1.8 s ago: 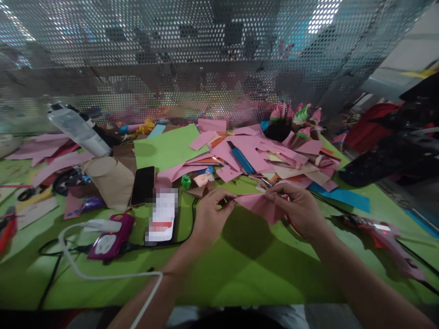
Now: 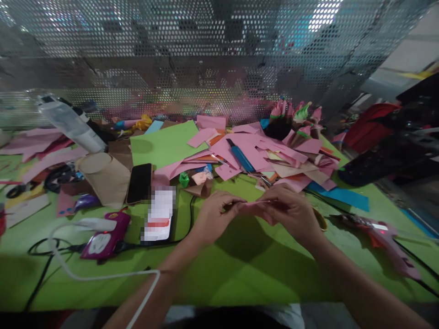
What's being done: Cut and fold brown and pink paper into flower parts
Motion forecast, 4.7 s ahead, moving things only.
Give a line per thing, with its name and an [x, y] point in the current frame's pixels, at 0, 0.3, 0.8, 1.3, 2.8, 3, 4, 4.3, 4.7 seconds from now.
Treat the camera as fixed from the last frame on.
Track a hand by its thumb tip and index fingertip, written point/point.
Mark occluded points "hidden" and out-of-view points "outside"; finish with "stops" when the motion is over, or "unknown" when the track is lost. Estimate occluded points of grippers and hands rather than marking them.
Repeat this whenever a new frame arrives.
left hand: [243, 203]/[247, 205] [242, 203]/[247, 205] [245, 206]/[250, 205] [243, 203]/[245, 198] [236, 205]/[239, 208] [237, 204]/[238, 207] [234, 199]/[234, 201] [240, 205]/[240, 205] [237, 202]/[239, 205]
right hand: [259, 202]/[257, 203] [259, 202]/[254, 200] [255, 203]/[253, 206] [260, 199]/[260, 204] [258, 201]/[261, 206] [259, 200]/[262, 207] [261, 200]/[264, 206] [257, 202]/[261, 208] [262, 200]/[257, 191]

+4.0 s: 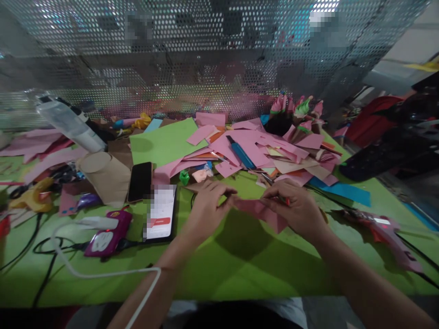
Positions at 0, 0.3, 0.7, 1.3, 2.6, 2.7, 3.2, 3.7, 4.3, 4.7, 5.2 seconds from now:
folded pink paper square: [261, 212] [261, 212] [258, 205] [251, 200] [255, 203] [255, 203] [239, 198] stops
left hand: [234, 195]/[234, 198] [240, 201]/[240, 202] [237, 198]/[239, 202] [232, 190]/[235, 200] [243, 192]/[246, 185] [244, 192]/[245, 186] [231, 185]/[230, 184] [232, 184]/[229, 185] [233, 186]/[230, 193] [233, 189]/[233, 194] [229, 187]/[230, 193]
right hand: [262, 196]/[264, 202] [257, 199]/[261, 204] [262, 196]/[257, 187] [271, 199]/[257, 185] [257, 207]/[239, 192] [257, 207]/[239, 192] [261, 200]/[259, 198] [263, 197]/[258, 191] [266, 190]/[257, 189] [256, 194]/[256, 193] [270, 190]/[264, 187]

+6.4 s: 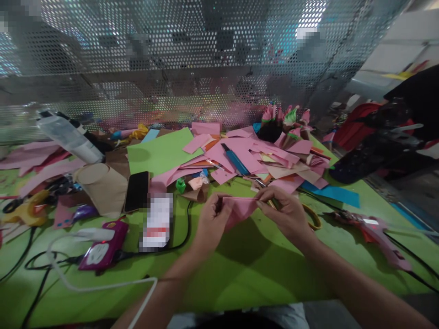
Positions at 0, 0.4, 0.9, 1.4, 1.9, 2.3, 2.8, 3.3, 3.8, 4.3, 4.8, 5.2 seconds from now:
folded pink paper square: [239, 207] [236, 208] [239, 209] [240, 207] [242, 213] [248, 218] [253, 222] [242, 209] [234, 199] [232, 197] [234, 200] [240, 198]
left hand: [233, 201]/[232, 201] [237, 205]/[231, 201] [241, 208]/[238, 206] [242, 210]/[240, 208] [238, 222]/[243, 218] [241, 226]/[239, 227] [245, 227]/[246, 229] [245, 213]/[240, 216] [237, 204]/[232, 205] [233, 201]/[230, 202] [237, 206]/[232, 211] [234, 198]/[238, 210]
right hand: [258, 203]/[262, 208] [255, 206]/[257, 207] [247, 205]/[249, 207] [248, 204]/[249, 208] [243, 209]/[244, 210] [244, 208]/[245, 210] [248, 206]/[249, 210] [246, 204]/[249, 209] [254, 196]/[252, 197] [254, 196]/[254, 199] [250, 203]/[250, 203] [253, 199]/[255, 201]

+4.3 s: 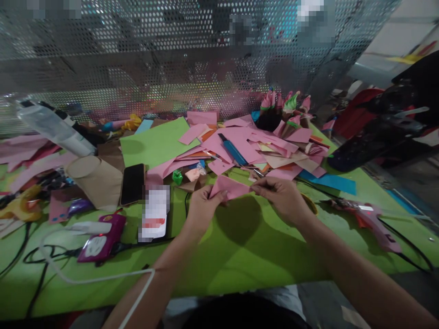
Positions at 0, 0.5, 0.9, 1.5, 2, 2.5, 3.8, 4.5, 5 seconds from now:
folded pink paper square: [229, 188] [231, 191] [238, 189] [244, 203] [241, 197] [236, 201] [235, 202] [236, 198] [240, 192]
left hand: [230, 191]/[227, 193] [234, 196]/[229, 202] [231, 189]/[235, 200] [235, 199]/[237, 207] [241, 199]/[241, 198] [234, 196]/[238, 204] stops
right hand: [252, 186]/[251, 189] [247, 193]/[247, 193] [250, 189]/[252, 192] [247, 194]/[248, 192] [250, 190]/[255, 188] [245, 199]/[245, 193] [249, 197]/[244, 193] [248, 194]/[250, 200] [251, 192]/[250, 194]

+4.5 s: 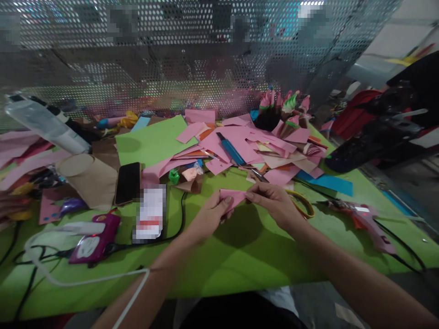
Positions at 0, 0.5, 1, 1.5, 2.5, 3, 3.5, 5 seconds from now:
folded pink paper square: [233, 198] [237, 192] [240, 202] [238, 199] [238, 194] [246, 195] [230, 202] [227, 197]
left hand: [235, 196]/[232, 204] [233, 199]/[234, 207] [234, 207]/[234, 214] [231, 192]/[231, 201] [231, 200]/[231, 211] [228, 197]/[229, 205] [217, 186]/[217, 197] [229, 193]/[229, 197]
right hand: [245, 194]/[247, 201] [248, 193]/[247, 194] [239, 202]/[238, 200] [240, 203]/[247, 204] [238, 200]/[239, 199] [249, 191]/[252, 190] [239, 205]/[244, 208] [242, 198]/[242, 195]

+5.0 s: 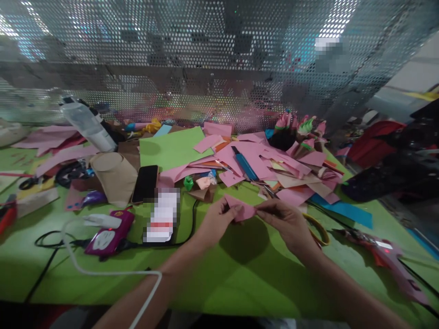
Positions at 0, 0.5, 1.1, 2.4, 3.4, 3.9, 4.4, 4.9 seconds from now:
folded pink paper square: [240, 209] [243, 210] [250, 216] [259, 212] [252, 206] [254, 208] [253, 206] [247, 202]
left hand: [244, 205]/[242, 209] [236, 200]/[238, 206] [243, 214]/[243, 216] [243, 210]/[239, 223] [244, 212]/[237, 222] [246, 216]/[237, 224] [245, 217]/[239, 222] [242, 212]/[236, 222]
right hand: [256, 212]/[255, 210] [255, 213]/[257, 217] [261, 206]/[264, 210] [268, 202]/[270, 207] [251, 218]/[250, 221] [248, 219]/[248, 219] [248, 217]/[247, 217] [260, 205]/[263, 210]

